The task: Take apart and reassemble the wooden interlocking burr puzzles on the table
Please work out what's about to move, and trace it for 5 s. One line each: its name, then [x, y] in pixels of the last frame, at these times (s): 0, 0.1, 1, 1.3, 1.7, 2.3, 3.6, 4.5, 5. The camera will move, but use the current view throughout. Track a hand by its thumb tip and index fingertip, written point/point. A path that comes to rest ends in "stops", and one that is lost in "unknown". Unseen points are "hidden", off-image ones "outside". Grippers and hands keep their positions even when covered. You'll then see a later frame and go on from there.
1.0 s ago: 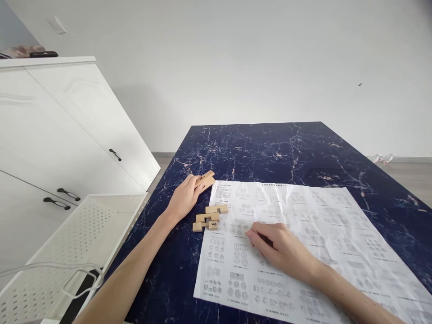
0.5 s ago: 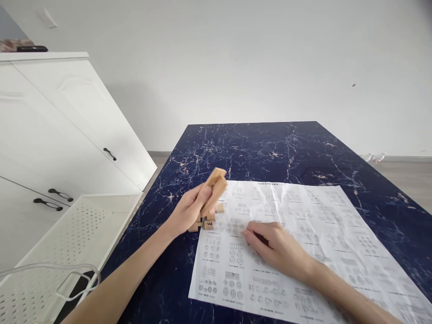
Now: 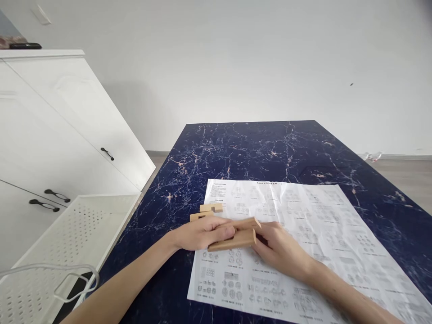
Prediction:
flat notched wooden piece: [242, 224] [238, 215] [238, 211] [235, 206] [237, 208] [246, 222] hidden [241, 233] [241, 233]
notched wooden piece marked 6: [233, 238] [231, 229] [240, 232] [250, 231] [249, 232] [269, 232] [252, 219] [259, 205] [255, 204]
long wooden puzzle slat: [232, 244] [231, 235] [235, 232] [243, 230] [242, 231] [259, 237] [245, 216] [234, 200] [232, 197]
short notched wooden block: [211, 208] [210, 204] [206, 198] stops
U-notched wooden block: [200, 216] [199, 212] [196, 206] stops
left hand: [237, 233]/[227, 246] [235, 221]/[234, 235] [240, 217]/[238, 229] [235, 209]/[241, 225] [234, 208]/[236, 228] [242, 224]/[234, 235] [251, 232]/[260, 218] [235, 216]/[237, 190] [232, 215]/[232, 186]

